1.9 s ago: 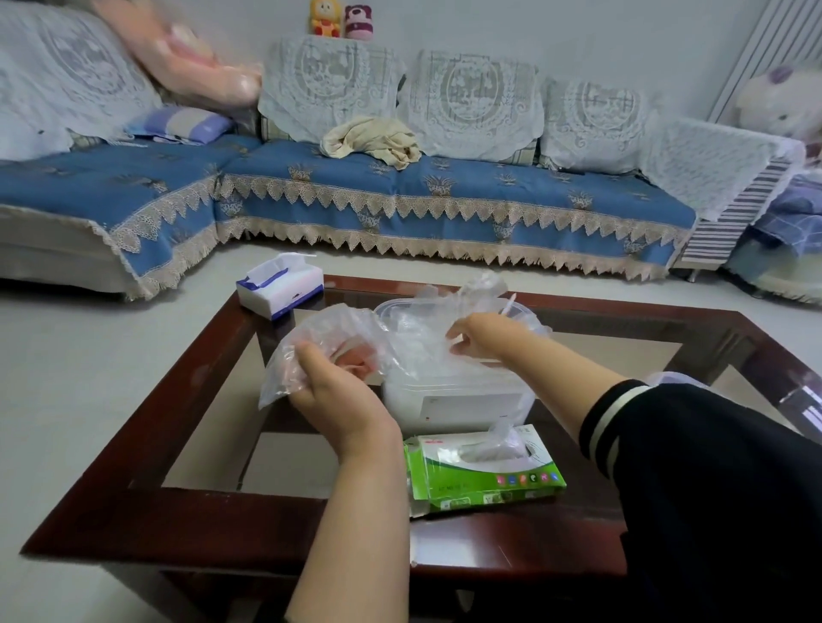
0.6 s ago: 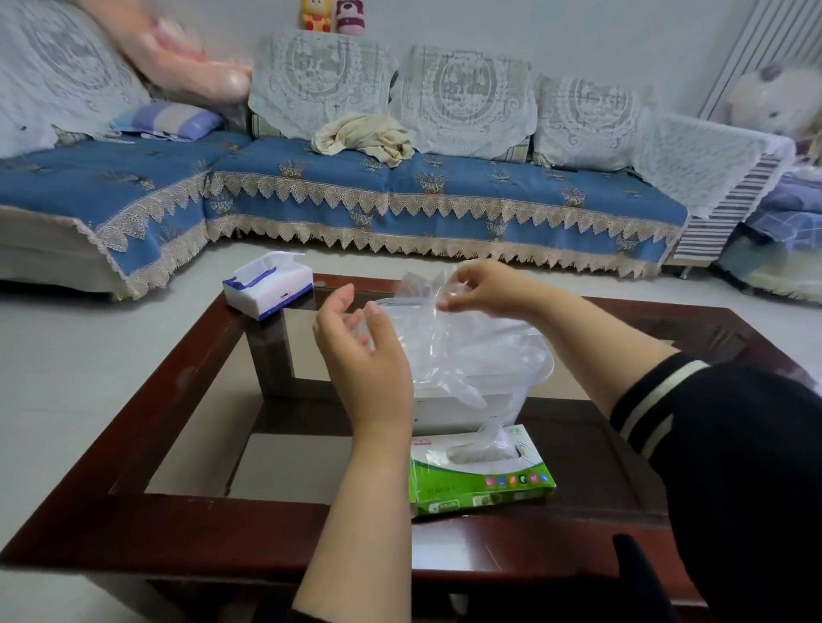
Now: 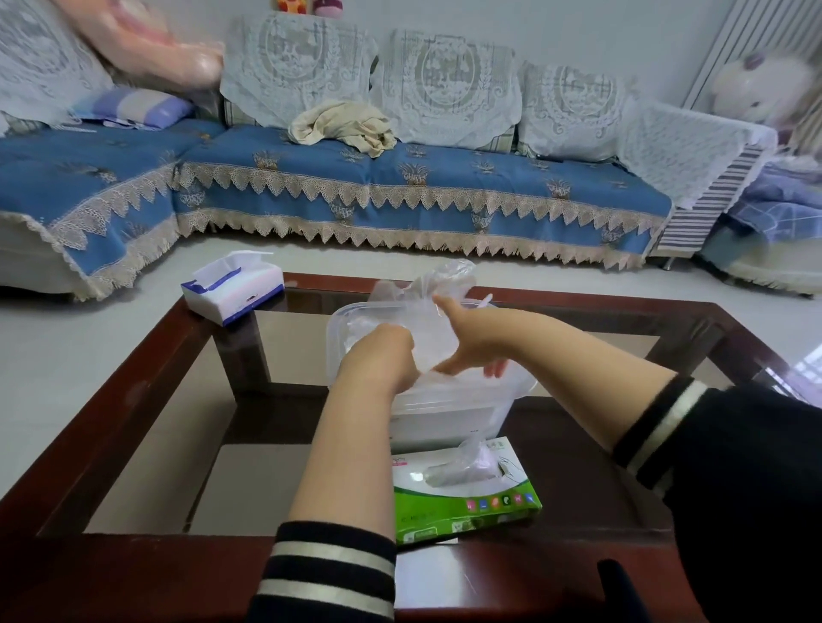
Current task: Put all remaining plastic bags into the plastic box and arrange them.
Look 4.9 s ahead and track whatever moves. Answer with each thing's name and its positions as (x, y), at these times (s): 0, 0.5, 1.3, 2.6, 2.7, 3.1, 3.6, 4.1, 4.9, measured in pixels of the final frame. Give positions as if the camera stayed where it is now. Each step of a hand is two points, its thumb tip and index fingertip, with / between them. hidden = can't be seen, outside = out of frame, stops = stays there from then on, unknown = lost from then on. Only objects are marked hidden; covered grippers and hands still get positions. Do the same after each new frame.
clear plastic bag: (430, 334) (422, 345) (442, 351) hidden hidden hidden hidden hidden hidden
clear plastic bag: (467, 462) (467, 462) (471, 447) (476, 405) (472, 405) (442, 360) (450, 341) (455, 352) (476, 340)
clear plastic bag: hidden hidden hidden hidden hidden (513, 527) (546, 539) stops
left hand: (408, 369)/(408, 346) (405, 383)/(408, 365) (473, 428)/(473, 420) (486, 382)/(471, 376) (469, 376)/(459, 354) (415, 334)/(427, 327) (364, 320)/(415, 309) (408, 359)/(394, 327) (460, 264)/(471, 262)
right hand: (434, 373)/(433, 292) (437, 386)/(422, 337) (489, 411)/(501, 427) (527, 364)/(519, 357) (518, 362)/(511, 352) (461, 399)/(471, 357) (512, 364)/(515, 342) (551, 340)/(545, 334) (592, 334)/(599, 325)

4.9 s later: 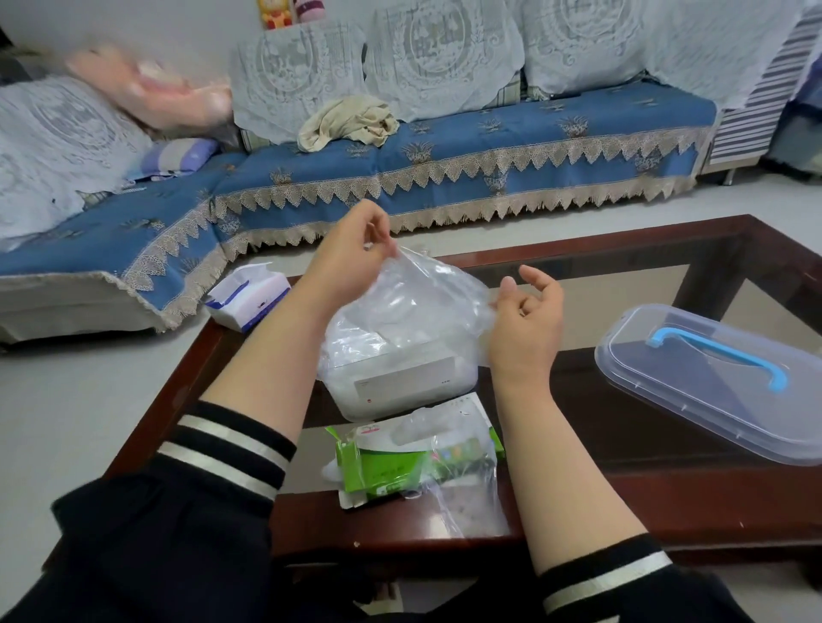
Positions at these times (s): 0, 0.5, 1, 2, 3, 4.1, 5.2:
clear plastic bag: (408, 306) (401, 315) (430, 312) (430, 312) hidden hidden hidden
clear plastic bag: (460, 473) (460, 473) (463, 475) (490, 354) (400, 307) hidden hidden
clear plastic bag: hidden hidden hidden hidden hidden (423, 362) (398, 352)
left hand: (381, 241)/(384, 237) (381, 284)/(364, 303) (406, 284)/(390, 314) (474, 355)/(493, 338) (343, 303)/(332, 283) (422, 410)/(414, 381) (352, 268)/(366, 287)
right hand: (512, 280)/(520, 270) (497, 278)/(499, 300) (456, 438)/(482, 429) (505, 324)/(476, 325) (428, 324)/(445, 363) (455, 317)/(444, 320) (428, 330)/(435, 341)

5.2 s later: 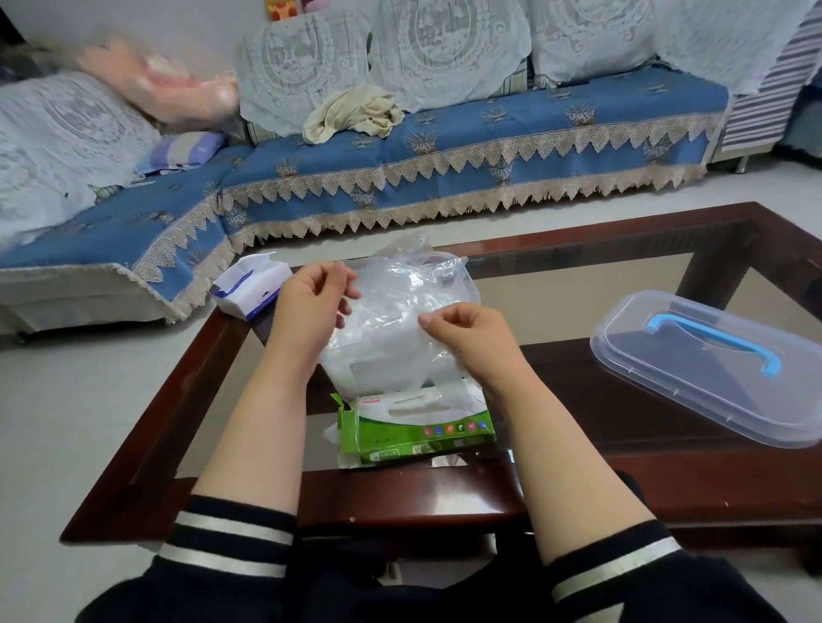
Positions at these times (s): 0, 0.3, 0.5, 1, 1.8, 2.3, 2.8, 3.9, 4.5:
clear plastic bag: (392, 337) (416, 317) (406, 311) (391, 298) (387, 298) hidden hidden hidden hidden
clear plastic bag: hidden hidden hidden hidden hidden (413, 355) (413, 346) (422, 301) (389, 292)
clear plastic bag: hidden hidden hidden hidden hidden hidden hidden (486, 290) (540, 276)
left hand: (345, 254)/(360, 273) (409, 298)/(405, 272) (386, 274)/(395, 256) (330, 295)/(343, 265) (417, 426)/(413, 387) (422, 428)/(406, 396) (347, 302)/(379, 310) (390, 266)/(382, 274) (319, 261)/(329, 250)
right hand: (420, 314)/(427, 325) (442, 287)/(437, 294) (450, 287)/(447, 290) (456, 286)/(448, 300) (413, 400)/(416, 397) (437, 302)/(432, 309) (451, 294)/(443, 295) (492, 288)/(472, 301) (572, 285)/(554, 281)

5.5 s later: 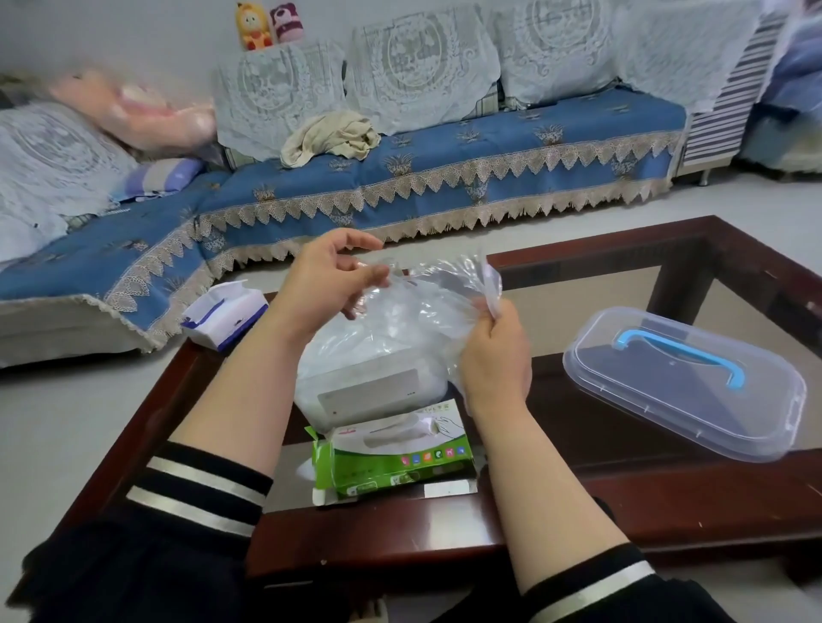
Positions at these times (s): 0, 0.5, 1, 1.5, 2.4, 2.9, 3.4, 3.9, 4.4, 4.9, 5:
green cardboard packaging box: (393, 451) (393, 451) (393, 451) (393, 451) (393, 451) (393, 451) (387, 467) (369, 468) stops
clear plastic bag: (443, 302) (438, 303) (409, 303) (395, 302) (367, 319) (367, 319) hidden hidden hidden hidden hidden
clear plastic bag: hidden hidden hidden hidden hidden hidden hidden (391, 381) (395, 326) (367, 327) (369, 326)
left hand: (391, 268)/(383, 248) (330, 324)/(323, 313) (310, 290)/(335, 262) (358, 262)/(342, 259) (312, 320)/(324, 318) (359, 414)/(368, 391) (385, 457)/(375, 419) (339, 393)/(348, 396) (378, 286)/(372, 268) (316, 323)/(311, 316) (314, 318)/(307, 316)
right hand: (488, 307)/(472, 311) (490, 300)/(480, 309) (456, 299)/(437, 301) (448, 307)/(444, 311) (390, 365)/(394, 372) (375, 445)/(374, 419) (377, 420)/(391, 430) (421, 328)/(405, 349) (397, 333)/(410, 321) (415, 325)/(418, 340) (381, 356)/(396, 374)

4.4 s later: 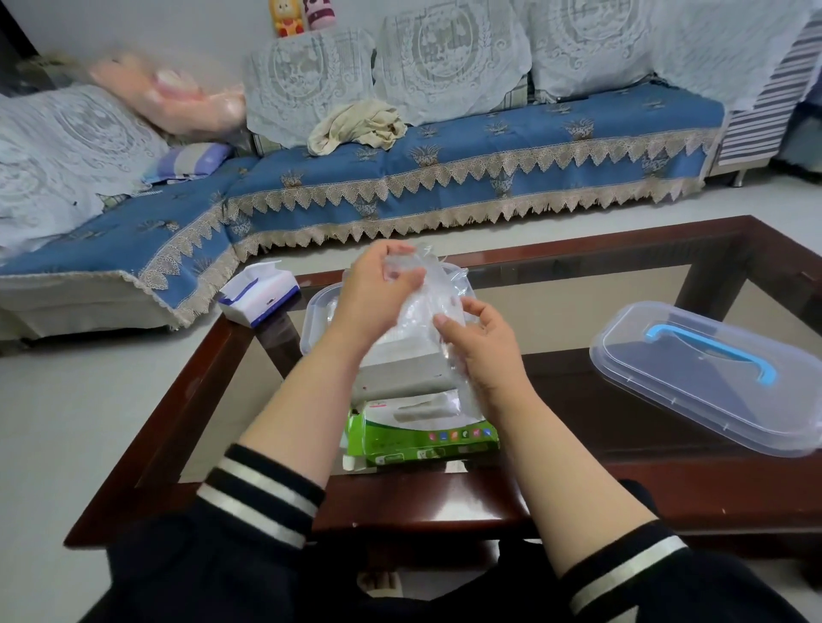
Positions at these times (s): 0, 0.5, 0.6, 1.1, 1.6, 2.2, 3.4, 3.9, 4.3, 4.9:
green cardboard packaging box: (424, 429) (424, 429) (424, 429) (424, 429) (424, 429) (411, 444) (425, 429) (425, 429) (425, 429) (423, 439)
clear plastic bag: (430, 308) (397, 310) (400, 309) (395, 310) (386, 310) (384, 309) hidden hidden hidden hidden
clear plastic bag: hidden hidden hidden hidden hidden (414, 404) (428, 315) (401, 316) (387, 309) (385, 305)
left hand: (419, 267)/(414, 249) (352, 303)/(347, 296) (350, 298)/(342, 296) (336, 307)/(332, 302) (302, 306)/(320, 315) (417, 408)/(407, 377) (396, 268)/(391, 259) (347, 280)/(346, 296) (296, 258)/(304, 273) (430, 434)/(417, 395)
right hand: (436, 313)/(448, 302) (453, 306)/(454, 321) (420, 334)/(432, 352) (404, 413)/(407, 392) (402, 411)/(411, 410) (409, 399)/(420, 405) (497, 292)/(486, 305) (476, 310)/(468, 320) (421, 358)/(430, 370) (411, 401)/(419, 402)

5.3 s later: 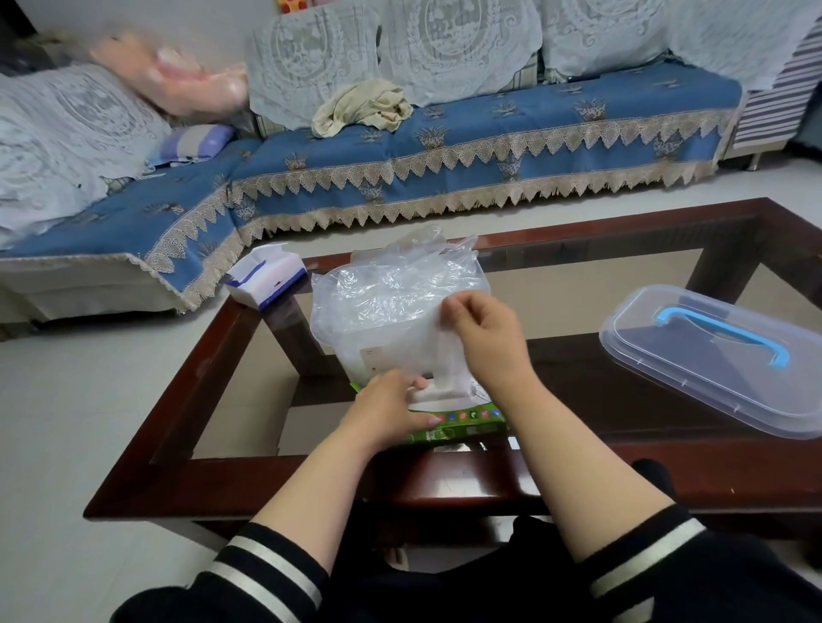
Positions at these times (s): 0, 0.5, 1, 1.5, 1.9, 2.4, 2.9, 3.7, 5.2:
green cardboard packaging box: (450, 414) (436, 409) (436, 409) (436, 409) (436, 409) (431, 423) (446, 413) (438, 408) (435, 421)
clear plastic bag: (434, 353) (449, 336) (420, 279) (412, 285) (398, 287) (398, 287) hidden hidden hidden
clear plastic bag: hidden hidden hidden hidden hidden hidden (441, 342) (435, 302) (394, 292)
left hand: (437, 419)/(423, 387) (461, 380)/(438, 267) (400, 216)/(399, 225) (349, 274)/(351, 249) (350, 313)/(370, 288) (434, 419)/(427, 379) (418, 398)/(421, 384) (426, 258)/(431, 240) (430, 417)/(428, 377)
right hand: (445, 302)/(440, 318) (472, 283)/(468, 313) (493, 272)/(505, 279) (473, 289)/(482, 291) (406, 387)/(410, 373) (420, 386)/(428, 387) (481, 286)/(476, 293) (469, 281)/(483, 273) (425, 388)/(428, 388)

